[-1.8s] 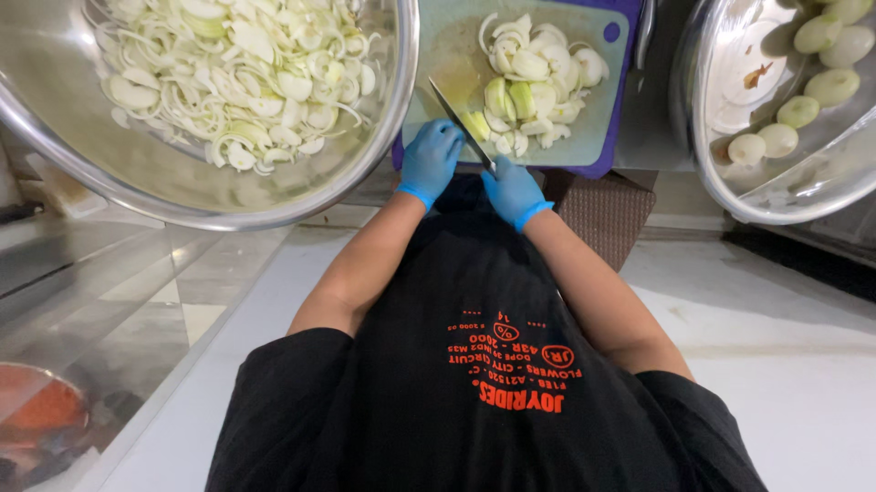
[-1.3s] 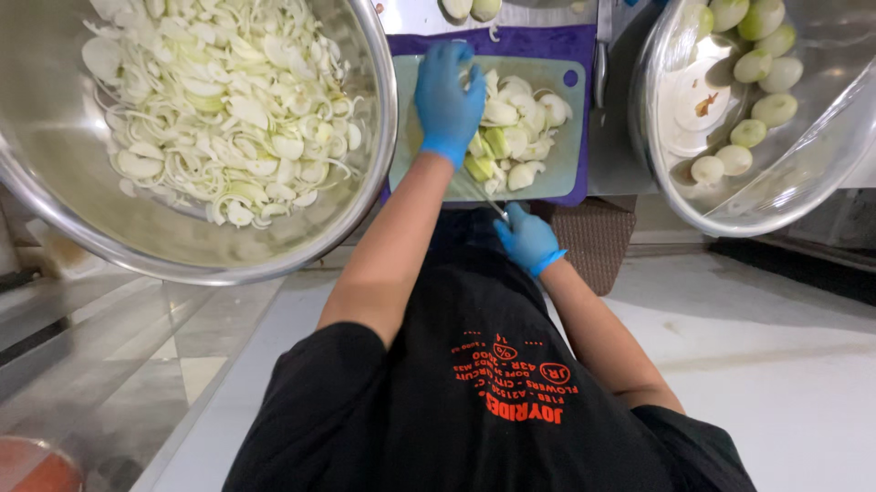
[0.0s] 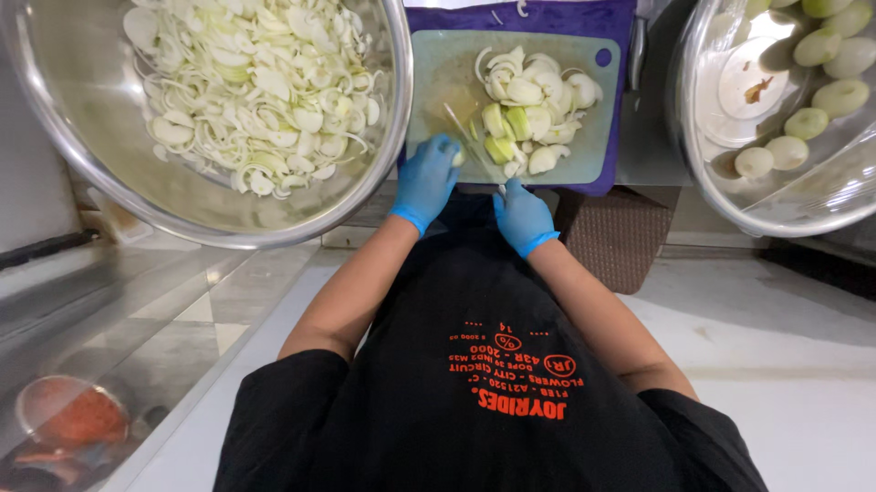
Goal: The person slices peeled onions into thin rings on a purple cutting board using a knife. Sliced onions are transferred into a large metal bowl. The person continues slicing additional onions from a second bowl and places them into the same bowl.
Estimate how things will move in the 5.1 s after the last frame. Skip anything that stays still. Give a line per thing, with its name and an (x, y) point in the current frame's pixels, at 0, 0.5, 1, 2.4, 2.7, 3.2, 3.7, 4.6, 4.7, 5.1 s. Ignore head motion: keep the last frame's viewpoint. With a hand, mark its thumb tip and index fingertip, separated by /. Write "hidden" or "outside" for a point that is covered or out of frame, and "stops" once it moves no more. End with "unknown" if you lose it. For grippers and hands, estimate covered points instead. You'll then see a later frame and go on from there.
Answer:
kitchen knife with red handle: (480, 156) (471, 153) (468, 158) (445, 169) (438, 166) (437, 169) (437, 170) (447, 164) (458, 170) (492, 168)
peeled onion half: (453, 154) (457, 157) (453, 161) (449, 156) (446, 154) (446, 157) (448, 154) (468, 141) (468, 141) hidden
left hand: (458, 171)/(456, 148) (461, 171)/(460, 156) (459, 169)/(457, 158) (438, 177)/(435, 170) (435, 178)/(435, 168) (434, 179)/(435, 166) (435, 178)/(433, 174) (438, 156)/(431, 154) (453, 129)/(450, 119) outside
right hand: (495, 195)/(509, 191) (483, 190)/(497, 187) (482, 194)/(494, 193) (462, 200)/(470, 199) (459, 200)/(469, 200) (459, 203)/(469, 201) (460, 201)/(469, 199) (462, 198)/(472, 198) (462, 197)/(473, 195) (498, 190)/(508, 193)

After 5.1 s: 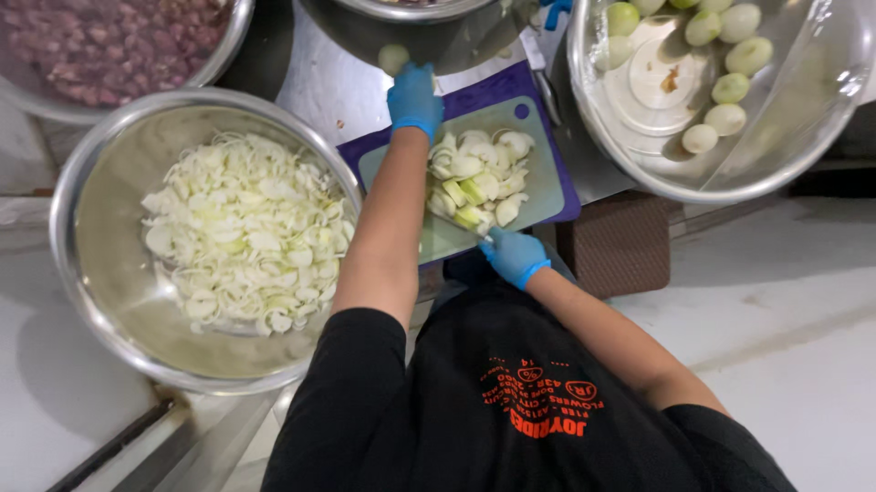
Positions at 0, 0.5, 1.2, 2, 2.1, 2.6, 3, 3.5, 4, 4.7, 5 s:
kitchen knife with red handle: (467, 227) (474, 213) (487, 218) (471, 221) (472, 219) (468, 224) (439, 224) (437, 224) (429, 222) (435, 229) (421, 230)
peeled onion half: (428, 82) (421, 93) (423, 226) (421, 227) (421, 227) (431, 220) (434, 223) (432, 222) (430, 220) stops
left hand: (434, 91)/(432, 63) (432, 104)/(414, 77) (427, 239)/(408, 210) (385, 234)/(378, 227) (384, 237)/(380, 231) (437, 234)/(420, 212) (442, 242)/(433, 225) (438, 242)/(434, 223) (436, 239)/(430, 222) (432, 240)/(425, 227) (431, 243)/(424, 231)
right hand: (479, 244)/(491, 242) (497, 230)/(506, 227) (507, 252)/(516, 253) (491, 255)/(503, 257) (493, 254)/(505, 255) (489, 254)/(496, 244) (461, 249)/(471, 243) (460, 248)/(471, 246) (459, 245)/(468, 246) (457, 254)/(464, 252) (455, 255)/(464, 254)

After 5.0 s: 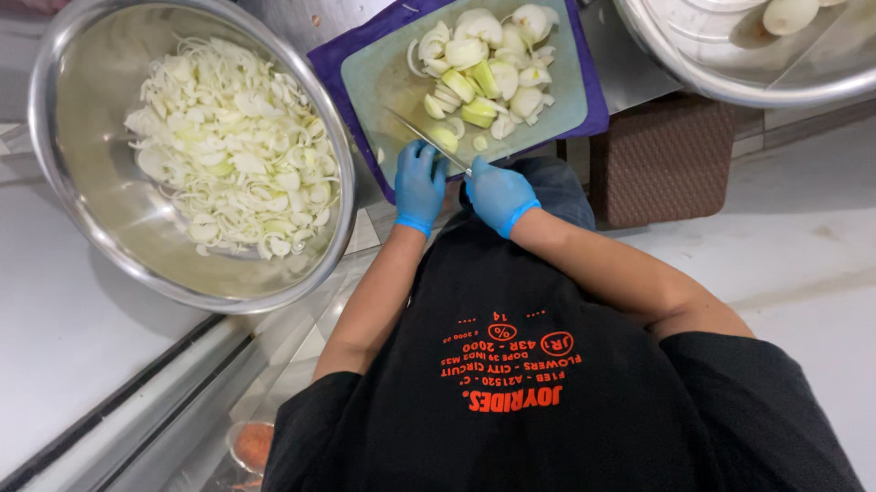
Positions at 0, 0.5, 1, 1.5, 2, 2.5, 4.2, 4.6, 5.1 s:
kitchen knife with red handle: (437, 146) (437, 149) (441, 148) (441, 144) (441, 148) (442, 150) (477, 184) (501, 173) (493, 152)
peeled onion half: (441, 141) (441, 141) (441, 141) (443, 137) (443, 141) (443, 141) (455, 127) stops
peeled onion half: hidden hidden hidden hidden hidden hidden hidden outside (399, 47)
left hand: (446, 161)/(437, 147) (446, 159)/(436, 149) (443, 160)/(436, 150) (445, 160)/(439, 152) (444, 165)/(440, 154) (443, 164)/(439, 154) outside outside (417, 50)/(389, 24)
right hand: (474, 175)/(484, 173) (472, 176)/(483, 175) (470, 176)/(482, 173) (472, 171)/(483, 168) (472, 176)/(483, 174) (469, 176)/(481, 174) (504, 201)/(517, 195) (526, 192)/(539, 186) (516, 176)/(530, 168)

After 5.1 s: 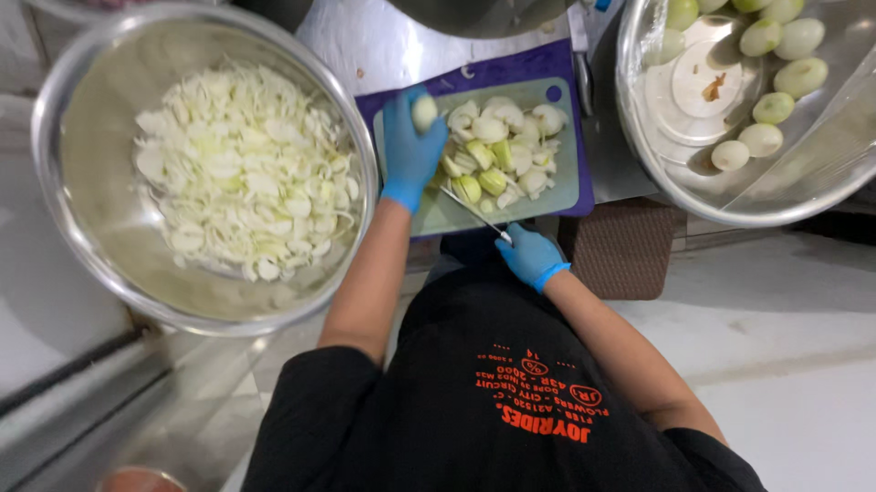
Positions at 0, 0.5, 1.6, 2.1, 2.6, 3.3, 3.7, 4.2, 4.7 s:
kitchen knife with red handle: (480, 216) (471, 202) (427, 206) (424, 209) (421, 216) (423, 215) (426, 212) (420, 219) (419, 212)
peeled onion half: (424, 112) (430, 205) stops
left hand: (439, 118)/(420, 92) (441, 221)/(423, 194) (436, 222)/(428, 209) (431, 225)/(424, 212) (426, 226)/(419, 213) stops
right hand: (499, 241)/(510, 235) (495, 234)/(505, 228) (458, 234)/(467, 232) (455, 235)/(464, 234) (453, 243)/(462, 240) stops

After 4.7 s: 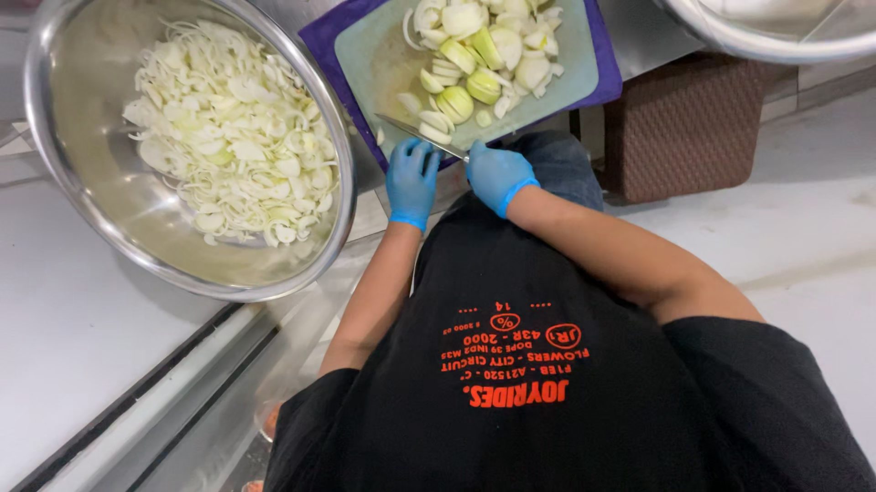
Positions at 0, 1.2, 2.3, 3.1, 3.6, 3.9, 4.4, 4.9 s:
kitchen knife with red handle: (430, 141) (419, 145) (416, 139) (459, 143) (579, 31) outside outside outside
small pile of onion slices: (483, 53) (483, 53) (483, 53) (483, 53) (483, 53) (483, 53) (482, 48) (482, 34)
peeled onion half: (434, 128) (434, 127) (435, 126) (458, 118) stops
left hand: (437, 155)/(428, 148) (431, 153)/(424, 146) (431, 152)/(424, 141) (428, 122)/(419, 128) (438, 152)/(430, 141) (433, 161)/(420, 143) (424, 146)/(386, 128) (408, 117)/(386, 120)
right hand: (470, 166)/(479, 161) (460, 169)/(471, 165) (454, 173)/(467, 165) (489, 172)/(498, 175) (580, 57)/(593, 56) (601, 4)/outside (575, 23)/outside outside

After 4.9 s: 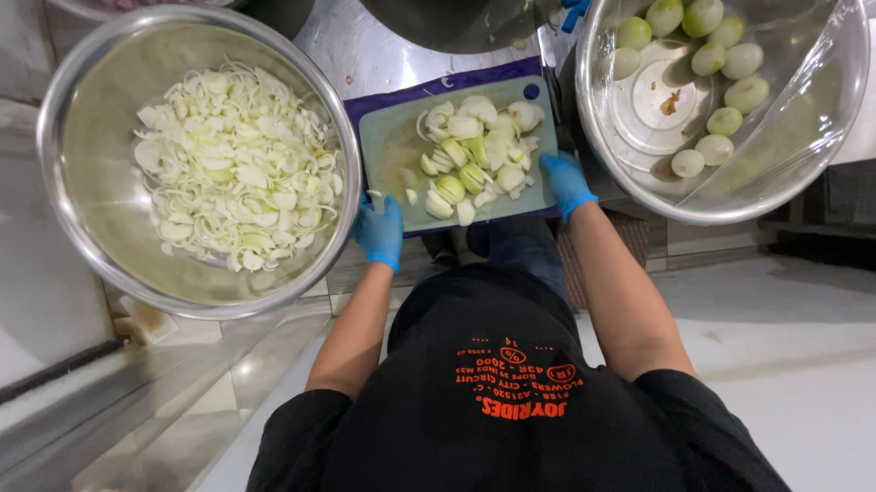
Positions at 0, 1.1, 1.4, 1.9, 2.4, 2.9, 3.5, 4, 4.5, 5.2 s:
pale green cutting board: (460, 154) (495, 182) (429, 75) (252, 94) (275, 92) (284, 96) (384, 51) (493, 142) (450, 161) (450, 161)
small pile of onion slices: (475, 153) (511, 184) (432, 75) (235, 158) stops
peeled onion half: (449, 190) (460, 209) (349, 133) hidden hidden hidden hidden hidden hidden hidden
peeled onion half: (439, 205) (430, 212) (336, 128) hidden hidden hidden hidden hidden hidden hidden
whole peeled white onion: (687, 164) (687, 164) (687, 164) (687, 164) (687, 164) (687, 164) (687, 164) (687, 164) (637, 170) (547, 181)
left hand: (393, 196)/(372, 194) (354, 189)/(350, 177) (391, 168)/(381, 157) (367, 239)/(349, 225) (375, 241)/(347, 220) (375, 225)/(330, 200) (281, 187)/(283, 178) (436, 245)/(414, 210) (416, 245)/(395, 204) (475, 194)/(476, 176)
right hand: (538, 148)/(533, 145) (569, 244)/(547, 213) (513, 173)/(495, 130) (355, 109)/(348, 99) (400, 120)/(393, 107) (420, 142)/(415, 128) (508, 126)/(510, 110) (589, 169)/(582, 155) (648, 125)/(652, 127) (520, 194)/(534, 155)

